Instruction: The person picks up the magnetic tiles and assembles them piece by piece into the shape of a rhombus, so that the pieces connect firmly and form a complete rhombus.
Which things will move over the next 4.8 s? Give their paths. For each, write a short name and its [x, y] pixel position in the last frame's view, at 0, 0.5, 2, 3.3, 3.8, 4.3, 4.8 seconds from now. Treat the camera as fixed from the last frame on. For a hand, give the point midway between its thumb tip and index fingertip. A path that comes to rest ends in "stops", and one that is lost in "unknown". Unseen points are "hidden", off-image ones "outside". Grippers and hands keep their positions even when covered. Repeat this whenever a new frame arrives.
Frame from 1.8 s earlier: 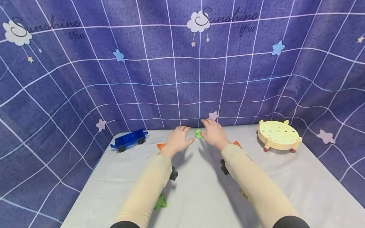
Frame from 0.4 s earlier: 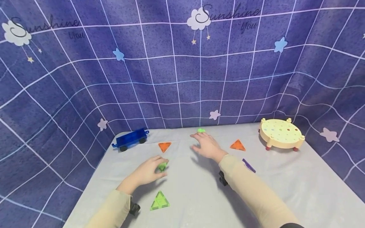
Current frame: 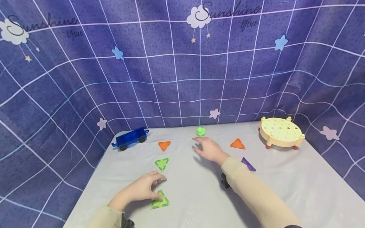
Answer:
green triangle tile: [160, 201] [162, 200] [178, 184] [192, 174] [196, 169] [196, 166] [196, 165]
green triangle tile: [162, 164] [162, 164] [163, 163] [170, 163] [178, 160] [182, 160] [185, 159]
left hand: [161, 189] [163, 198] [160, 162] [168, 164] [175, 161] [179, 160] [181, 160]
right hand: [189, 144] [193, 146] [176, 178] [189, 174] [194, 168] [195, 166] [195, 164]

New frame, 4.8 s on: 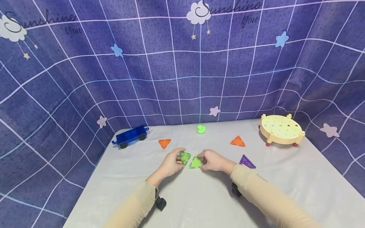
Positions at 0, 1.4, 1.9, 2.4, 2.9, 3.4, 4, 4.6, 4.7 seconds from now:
green triangle tile: [185, 157] [191, 159] [192, 160] [195, 160] [191, 161] [193, 158] [196, 157] stops
left hand: [181, 158] [185, 160] [171, 153] [162, 142] [163, 144] [161, 144] [160, 147] stops

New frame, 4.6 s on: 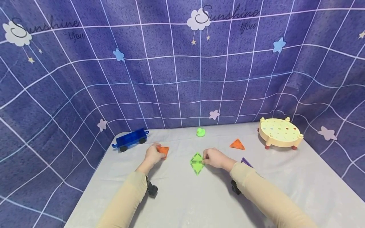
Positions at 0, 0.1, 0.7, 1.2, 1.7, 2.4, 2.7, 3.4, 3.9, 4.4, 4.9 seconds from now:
green triangle tile: [197, 167] [197, 167] [197, 167] [196, 167] [196, 167] [196, 166] [196, 166] [197, 167] [196, 168] [192, 169] [187, 172]
green triangle tile: [197, 158] [197, 158] [197, 158] [197, 158] [196, 158] [197, 158] [197, 158] [198, 161] [196, 162] [192, 163] [188, 165]
orange triangle tile: [164, 151] [164, 152] [173, 158] [178, 162] [184, 165] [188, 164] [189, 164] [192, 163] [190, 164] [185, 165] [181, 168]
left hand: [159, 150] [160, 152] [169, 159] [177, 164] [183, 167] [188, 167] [189, 166] [189, 164] [188, 164] [185, 166] [179, 169]
right hand: [200, 162] [200, 162] [200, 162] [199, 163] [199, 163] [199, 163] [199, 163] [199, 164] [198, 164] [193, 163] [188, 164]

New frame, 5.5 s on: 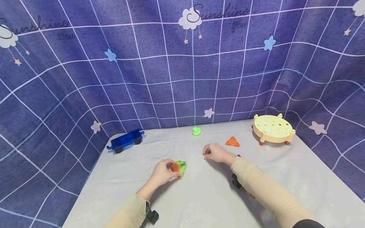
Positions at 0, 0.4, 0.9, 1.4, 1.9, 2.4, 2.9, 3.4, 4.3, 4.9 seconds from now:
orange triangle tile: [233, 142] [231, 142] [230, 142] [221, 148] [216, 151] stops
purple triangle tile: [239, 156] [239, 156] [239, 156] [239, 156] [239, 156] [239, 156] [243, 163] stops
left hand: [174, 169] [173, 169] [171, 168] [169, 166] [169, 166] [169, 166] [182, 156] [202, 160] [214, 149] [214, 151]
right hand: [200, 156] [216, 146] [226, 143] [217, 148] [213, 150] [223, 151] [233, 154] [236, 156] [235, 157] [235, 160]

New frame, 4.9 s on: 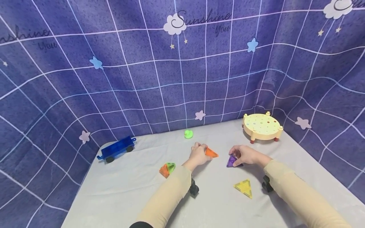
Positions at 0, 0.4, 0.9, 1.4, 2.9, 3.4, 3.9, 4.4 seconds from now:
orange triangle tile: [211, 153] [208, 160] [207, 163] [206, 165] stops
purple triangle tile: [232, 161] [229, 158] [222, 156] [212, 154] [207, 155] stops
left hand: [206, 153] [203, 159] [201, 164] [201, 166] [198, 158] stops
right hand: [228, 160] [225, 158] [217, 154] [209, 151] [205, 151] [208, 154] [212, 157] [221, 165]

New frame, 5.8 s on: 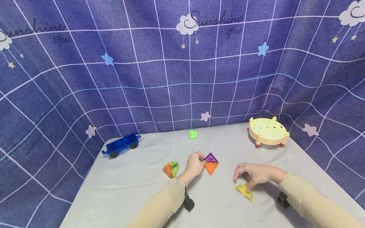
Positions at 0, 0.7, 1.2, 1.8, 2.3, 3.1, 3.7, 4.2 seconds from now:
yellow triangle tile: [245, 191] [231, 182] [231, 179] [228, 169] [223, 166] [221, 166] [217, 165] [212, 165]
right hand: [237, 188] [227, 181] [225, 182] [222, 171] [217, 168] [218, 165] [214, 163] [213, 164]

